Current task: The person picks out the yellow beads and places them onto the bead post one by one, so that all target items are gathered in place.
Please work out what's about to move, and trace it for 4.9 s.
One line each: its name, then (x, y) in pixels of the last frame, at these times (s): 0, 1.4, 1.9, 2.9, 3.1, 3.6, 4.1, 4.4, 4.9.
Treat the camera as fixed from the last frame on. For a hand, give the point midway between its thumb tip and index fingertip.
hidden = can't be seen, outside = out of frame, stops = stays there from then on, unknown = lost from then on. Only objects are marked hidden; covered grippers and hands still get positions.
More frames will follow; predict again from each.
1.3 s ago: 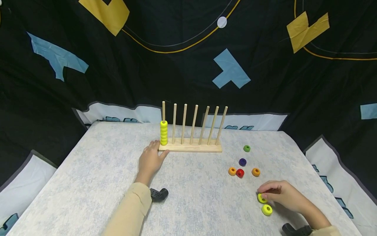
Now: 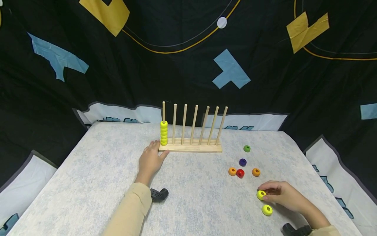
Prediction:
yellow bead: (262, 195) (252, 172) (232, 166) (200, 156) (199, 149) (199, 125) (199, 106) (194, 100) (180, 98)
right hand: (253, 193) (244, 171) (225, 165) (194, 155) (193, 149) (193, 125) (193, 106) (189, 99) (174, 97)

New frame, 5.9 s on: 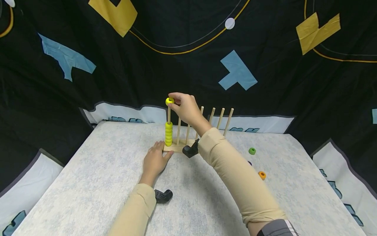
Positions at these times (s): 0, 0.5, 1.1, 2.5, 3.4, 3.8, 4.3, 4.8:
yellow bead: (170, 101) (169, 119) stops
yellow bead: (271, 214) (271, 214) (271, 214) (271, 214) (271, 214) (272, 214) (269, 206) (268, 204)
right hand: (164, 101) (167, 100) (181, 117) (240, 168) (260, 205) (261, 213) (258, 205) (260, 205)

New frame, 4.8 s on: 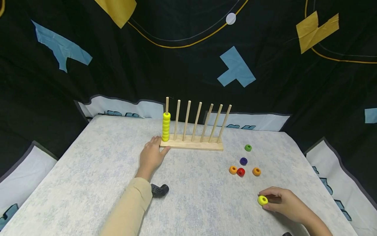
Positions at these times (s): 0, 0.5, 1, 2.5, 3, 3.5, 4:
yellow bead: (263, 200) (258, 192) (246, 181) (211, 139) (207, 113) (200, 96) (184, 94)
right hand: (255, 200) (250, 192) (238, 181) (204, 140) (201, 113) (195, 96) (179, 94)

